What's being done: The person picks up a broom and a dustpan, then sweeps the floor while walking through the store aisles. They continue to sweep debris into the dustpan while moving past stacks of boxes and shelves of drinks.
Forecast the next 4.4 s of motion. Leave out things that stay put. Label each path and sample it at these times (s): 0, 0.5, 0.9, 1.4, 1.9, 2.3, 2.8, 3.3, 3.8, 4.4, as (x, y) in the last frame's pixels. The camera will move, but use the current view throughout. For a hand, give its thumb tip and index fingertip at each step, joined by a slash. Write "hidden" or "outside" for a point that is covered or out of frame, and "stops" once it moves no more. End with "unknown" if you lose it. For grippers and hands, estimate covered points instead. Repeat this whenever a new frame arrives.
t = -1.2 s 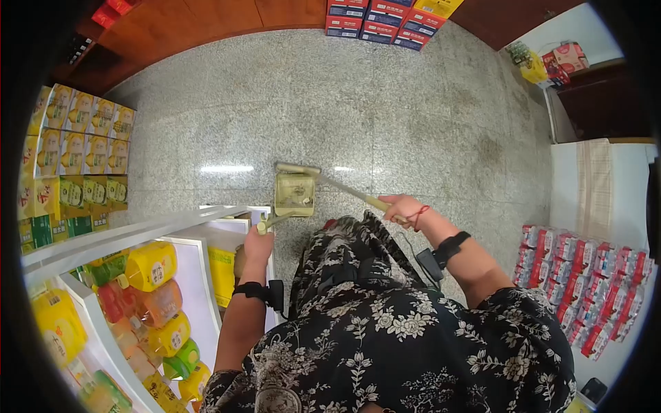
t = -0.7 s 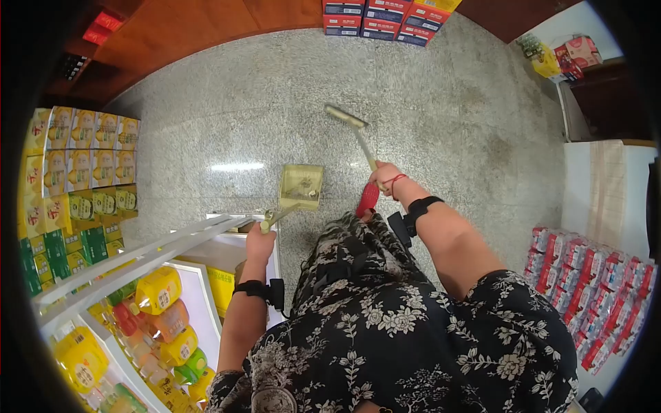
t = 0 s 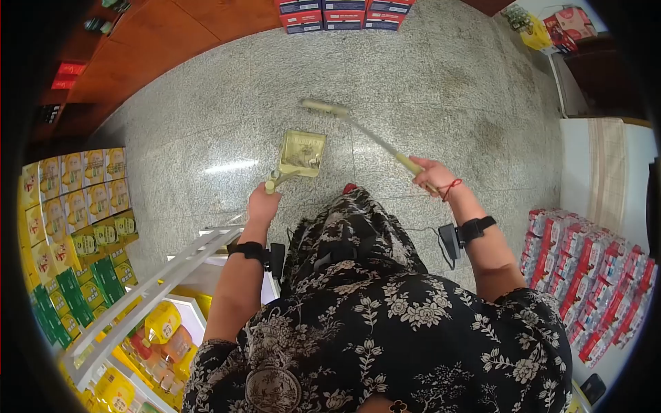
pale green long-handled dustpan: (303, 154) (355, 125) (378, 101) (427, 87) (458, 120) (479, 137) (499, 166) (513, 165) (535, 160) (544, 163)
pale green broom: (372, 135) (410, 132) (426, 126) (487, 141) (478, 157) (526, 190) (519, 204) (538, 210) (548, 212) (553, 197)
left hand: (276, 195)/(271, 190) (318, 151)/(314, 144) (355, 112)/(352, 107) (400, 93)/(400, 90) (436, 114)/(434, 110) (459, 141)/(455, 135) (479, 164)/(475, 157) (500, 164)/(497, 155) (524, 158)/(522, 153) (535, 163)/(532, 157)
right hand: (415, 183)/(409, 161) (418, 171)/(420, 155) (460, 182)/(455, 169) (482, 172)/(486, 169) (489, 208)/(485, 197) (525, 225)/(524, 215) (515, 235)/(514, 226) (538, 252)/(534, 241) (543, 232)/(542, 229) (560, 235)/(554, 226)

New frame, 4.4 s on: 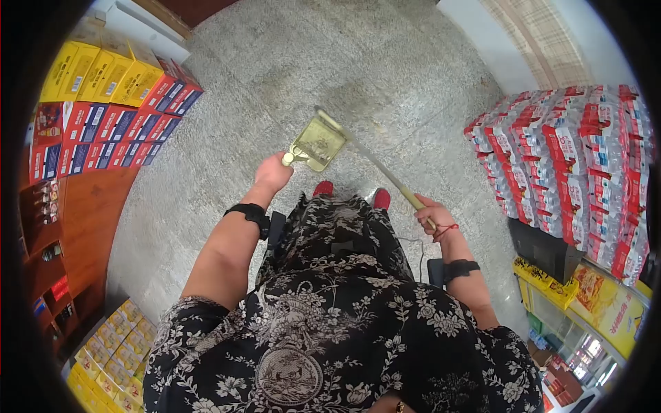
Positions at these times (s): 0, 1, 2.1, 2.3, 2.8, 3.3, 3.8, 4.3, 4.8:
pale green long-handled dustpan: (318, 144) (390, 181) (368, 302) (369, 314) (391, 321) (425, 324) (449, 317) (455, 317) (475, 320)
pale green broom: (378, 165) (443, 186) (410, 272) (414, 284) (422, 272) (453, 305) (484, 272) (485, 311) (514, 286)
left hand: (288, 169)/(287, 162) (369, 215)/(362, 209) (377, 320)/(368, 317) (380, 326)/(373, 324) (399, 332)/(393, 329) (429, 334)/(423, 332) (445, 338)/(438, 337) (451, 335)/(444, 332) (467, 339)/(462, 337)
right hand: (418, 215)/(415, 197) (480, 214)/(469, 195) (456, 274)/(442, 256) (466, 282)/(451, 267) (454, 277)/(443, 261) (486, 298)/(472, 288) (504, 280)/(497, 267) (508, 315)/(500, 304) (517, 300)/(516, 289)

